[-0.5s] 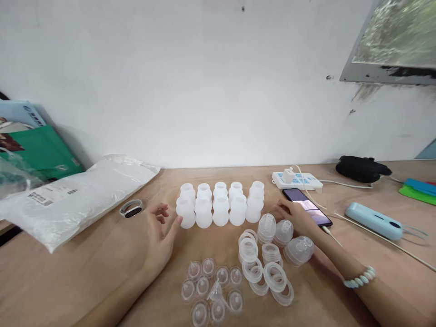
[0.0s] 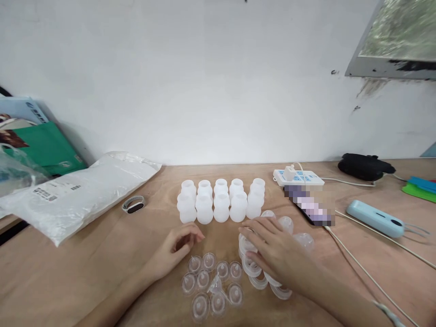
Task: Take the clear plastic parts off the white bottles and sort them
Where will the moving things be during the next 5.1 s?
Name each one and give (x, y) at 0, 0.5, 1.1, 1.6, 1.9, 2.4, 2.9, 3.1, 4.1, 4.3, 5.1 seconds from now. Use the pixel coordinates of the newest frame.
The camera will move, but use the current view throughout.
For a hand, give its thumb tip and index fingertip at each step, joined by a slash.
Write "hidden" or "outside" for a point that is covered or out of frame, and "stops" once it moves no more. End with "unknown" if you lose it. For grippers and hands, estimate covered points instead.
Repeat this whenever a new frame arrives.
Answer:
clear silicone nipple: (196, 263) (194, 264) (227, 254) (230, 260) (239, 264) (239, 269) (242, 292) (240, 296) (243, 285) (245, 284) (251, 272)
clear plastic screw ring: (248, 244) (248, 250) (243, 259) (244, 259) (238, 263) (236, 269) (234, 292) (232, 296) (232, 283) (236, 284) (242, 272)
left hand: (196, 240)/(203, 244) (195, 261)/(201, 261) (241, 259)/(237, 250) (235, 256)/(235, 257) (235, 268)/(231, 258) (239, 281)/(230, 256) (249, 326)/(231, 281) outside/(224, 284) (247, 316)/(224, 275) (237, 316)/(228, 269) (189, 212)/(177, 207)
right hand: (246, 246)/(240, 234) (244, 250)/(238, 240) (249, 275)/(243, 252) (251, 274)/(247, 253) (244, 280)/(241, 259) (251, 266)/(242, 272) (255, 289)/(252, 294) (254, 293)/(253, 301) (235, 304)/(230, 267) (239, 298)/(230, 277) (245, 286)/(238, 259)

